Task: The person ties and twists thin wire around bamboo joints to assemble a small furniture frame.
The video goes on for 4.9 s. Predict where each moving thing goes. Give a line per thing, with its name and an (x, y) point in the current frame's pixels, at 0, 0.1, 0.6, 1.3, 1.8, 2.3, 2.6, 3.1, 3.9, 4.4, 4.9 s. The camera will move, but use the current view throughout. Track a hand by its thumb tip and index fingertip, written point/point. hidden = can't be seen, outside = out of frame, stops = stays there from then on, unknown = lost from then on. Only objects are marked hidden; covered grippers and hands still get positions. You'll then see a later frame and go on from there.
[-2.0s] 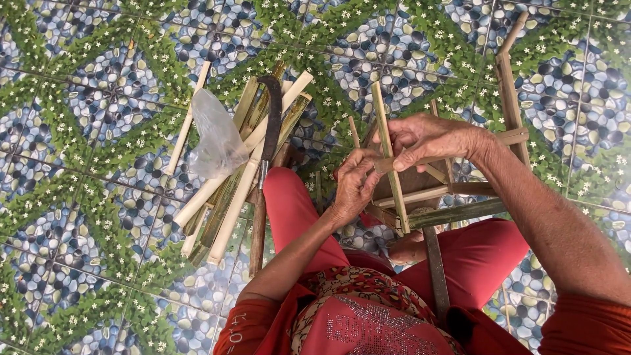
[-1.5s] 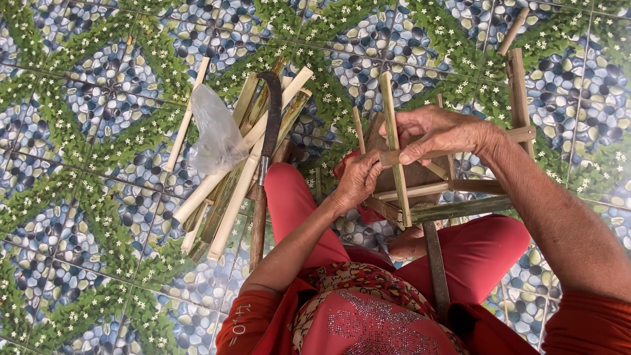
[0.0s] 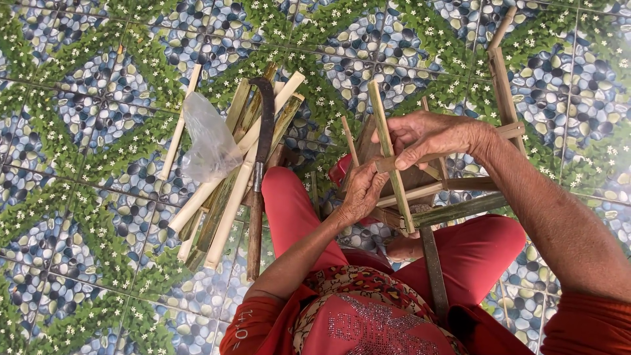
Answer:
clear plastic bag: (208, 142) (208, 142) (208, 142) (208, 142) (208, 142) (208, 142) (208, 142) (208, 142) (208, 142) (207, 138) (180, 137)
left hand: (389, 169)/(398, 169) (384, 165)/(397, 167) (385, 169)/(394, 169) (387, 150)/(380, 139) (391, 150)/(385, 143) (398, 147)/(393, 140) (399, 145)/(391, 138) (395, 152)/(387, 143) (316, 144)/(301, 126) (197, 173)/(192, 167) (151, 126)/(155, 131)
right hand: (395, 172)/(379, 129) (397, 173)/(375, 130) (396, 171)/(375, 133) (386, 165)/(363, 133) (392, 163)/(369, 139) (396, 163)/(371, 137) (399, 162)/(373, 138) (402, 161)/(371, 148) (395, 171)/(377, 126) (396, 169)/(376, 125) (401, 163)/(371, 142)

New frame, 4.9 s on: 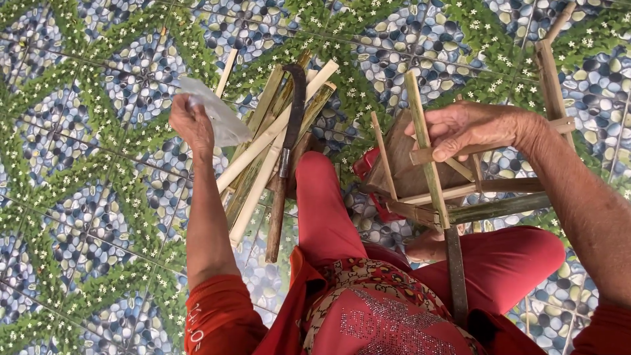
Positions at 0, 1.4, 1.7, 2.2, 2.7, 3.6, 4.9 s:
clear plastic bag: (215, 116) (345, 89) (365, 76) (383, 70) (465, 86) (445, 160) (468, 156)
left hand: (190, 103)/(193, 109) (372, 65)/(383, 52) (373, 62)/(411, 56) (390, 20)/(430, 16) (458, 63)/(474, 65) (413, 118)/(438, 121) (419, 146)/(417, 137)
right hand: (436, 157)/(405, 134) (429, 163)/(402, 141) (430, 159)/(400, 138) (431, 160)/(402, 137) (432, 163)/(403, 143) (427, 170)/(400, 132) (425, 155)/(411, 114)

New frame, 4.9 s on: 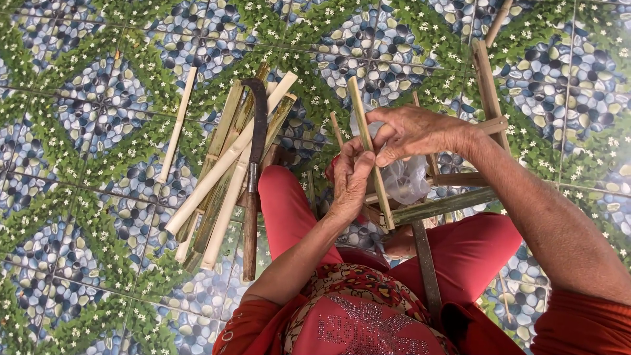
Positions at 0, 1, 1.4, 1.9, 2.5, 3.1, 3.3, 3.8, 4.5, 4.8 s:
left hand: (372, 150)/(371, 142) (383, 162)/(380, 157) (380, 160)/(372, 156) (375, 163)/(369, 156) (369, 170)/(365, 158) (371, 170)/(366, 159) (370, 171)/(365, 161) (369, 171)/(364, 159) (368, 172)/(363, 163) (367, 173)/(362, 164)
right hand: (379, 159)/(363, 120) (386, 173)/(357, 139) (386, 173)/(357, 138) (386, 171)/(377, 132) (433, 214)/(438, 172) (459, 207)/(470, 206) (427, 227)/(432, 230) (424, 166)/(429, 156) (383, 180)/(383, 173) (367, 184)/(364, 175)

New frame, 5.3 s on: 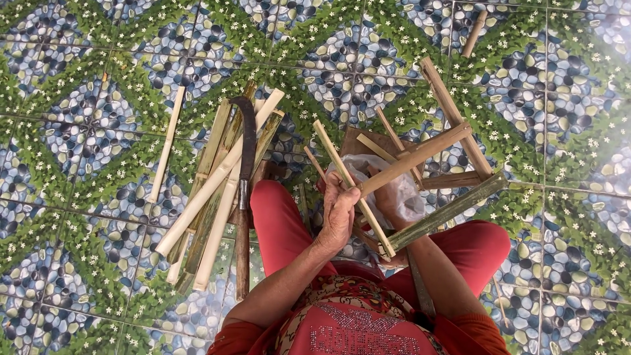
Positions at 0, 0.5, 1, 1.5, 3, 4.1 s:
right hand: (374, 187)/(365, 163) (365, 182)/(362, 166) (383, 215)/(372, 207) (374, 191)/(367, 173) stops

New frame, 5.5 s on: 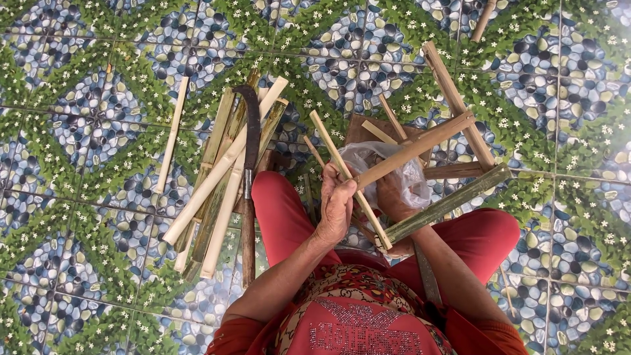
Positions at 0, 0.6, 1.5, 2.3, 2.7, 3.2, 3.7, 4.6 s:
right hand: (380, 179)/(376, 167) (377, 185)/(375, 167) (387, 184)/(387, 169) (391, 177)/(391, 163) (387, 174)/(390, 163) (386, 177)/(392, 171) (377, 170)/(385, 169) (399, 243)/(398, 241)

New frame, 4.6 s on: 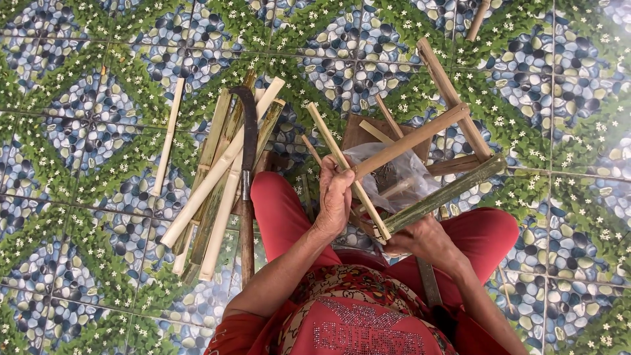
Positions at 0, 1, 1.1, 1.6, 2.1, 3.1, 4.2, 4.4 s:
left hand: (349, 172)/(344, 162) (351, 169)/(346, 160) (351, 169)/(346, 162) (351, 168)/(345, 159) (349, 163)/(347, 157) (351, 159)/(352, 150) (349, 159)/(349, 154) (341, 159)/(352, 160)
right hand: (397, 241)/(396, 239) (357, 164)/(359, 163) stops

